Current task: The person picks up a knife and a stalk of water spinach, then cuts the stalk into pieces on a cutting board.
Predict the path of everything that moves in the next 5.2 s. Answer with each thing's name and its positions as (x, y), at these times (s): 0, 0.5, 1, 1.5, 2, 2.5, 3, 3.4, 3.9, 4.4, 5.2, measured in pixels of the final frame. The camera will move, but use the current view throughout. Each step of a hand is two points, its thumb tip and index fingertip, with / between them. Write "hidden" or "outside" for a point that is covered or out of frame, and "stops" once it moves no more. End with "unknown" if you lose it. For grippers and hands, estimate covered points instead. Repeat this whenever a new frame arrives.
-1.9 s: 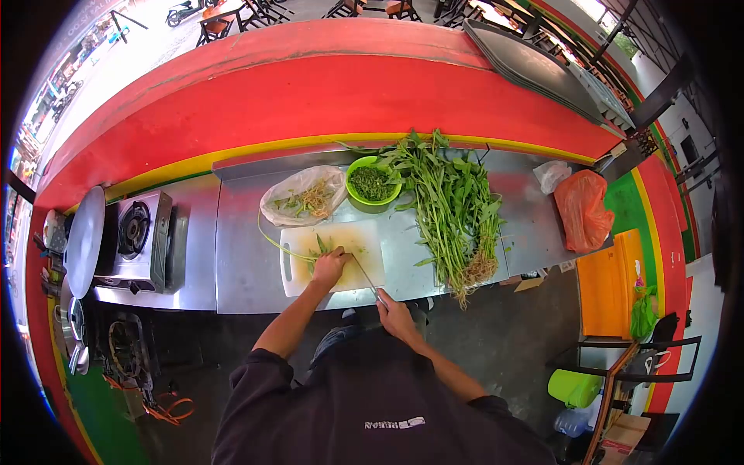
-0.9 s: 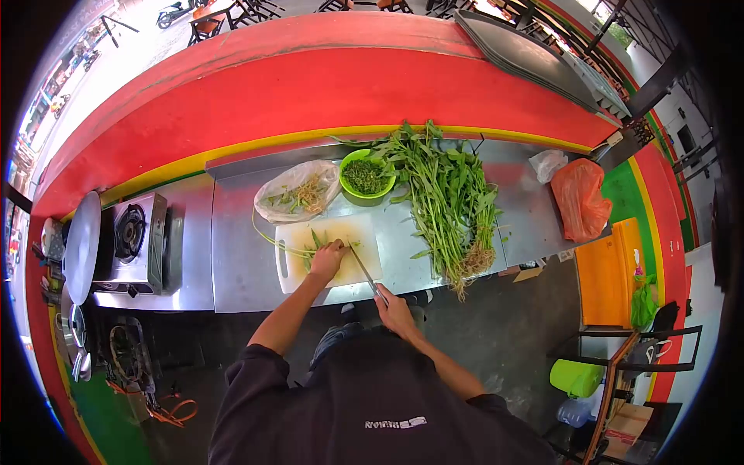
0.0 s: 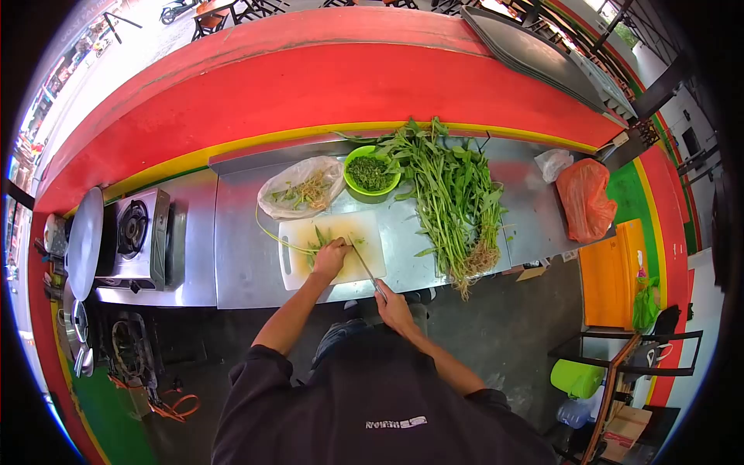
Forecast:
right hand: (376, 290)/(378, 277) (375, 286)/(378, 273) (376, 286)/(377, 275) (372, 282)/(373, 273) (376, 286)/(377, 276) (375, 277)/(375, 266) stops

